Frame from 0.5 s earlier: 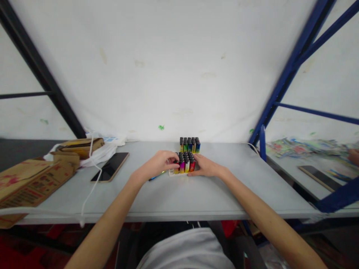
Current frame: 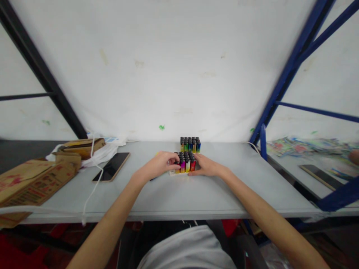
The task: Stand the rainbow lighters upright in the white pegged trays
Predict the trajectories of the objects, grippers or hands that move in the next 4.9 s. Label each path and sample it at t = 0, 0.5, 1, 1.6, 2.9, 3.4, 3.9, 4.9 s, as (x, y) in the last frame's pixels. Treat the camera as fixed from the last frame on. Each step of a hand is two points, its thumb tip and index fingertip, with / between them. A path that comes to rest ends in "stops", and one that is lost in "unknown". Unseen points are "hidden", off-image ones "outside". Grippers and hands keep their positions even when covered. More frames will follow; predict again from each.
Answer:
green and yellow lighter: hidden hidden (158, 157) (160, 150) (162, 151) (163, 152) (164, 151) (172, 157)
left hand: (181, 167)/(179, 166) (171, 153)/(167, 153) (157, 162)/(151, 161) (166, 142)/(165, 144) (170, 150)/(164, 151) (168, 152)/(164, 154) (171, 150)/(168, 154) (175, 158)/(174, 156)

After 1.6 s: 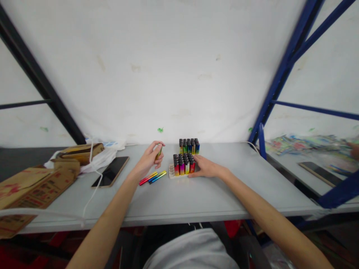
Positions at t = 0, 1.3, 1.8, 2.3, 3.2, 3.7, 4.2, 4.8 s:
green and yellow lighter: (159, 153) (162, 153) (162, 154) (163, 154) (172, 160) stops
blue and yellow lighter: (158, 177) (158, 177) (158, 177) (158, 177) (158, 177) (158, 177) (158, 177) (156, 168)
left hand: (165, 144)/(164, 146) (170, 152)/(164, 153) (167, 154)/(164, 157) (171, 153)/(168, 157) (174, 160)/(174, 158) (174, 165)/(173, 163) (152, 181)/(149, 173) (156, 168)/(154, 172)

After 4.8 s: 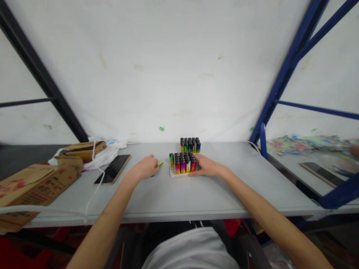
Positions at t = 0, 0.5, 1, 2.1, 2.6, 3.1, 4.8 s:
blue and yellow lighter: (156, 167) (160, 150) (160, 150) (156, 151) (156, 152) (158, 150) (171, 161)
left hand: (157, 167)/(154, 171) (165, 152)/(163, 150) (168, 146)/(164, 151) (163, 148)/(159, 157) (162, 150)/(159, 157) (165, 148)/(161, 150) (167, 157)/(167, 153)

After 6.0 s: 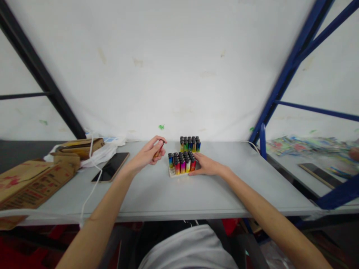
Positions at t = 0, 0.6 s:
left hand: (165, 142)/(165, 145) (163, 148)/(157, 155)

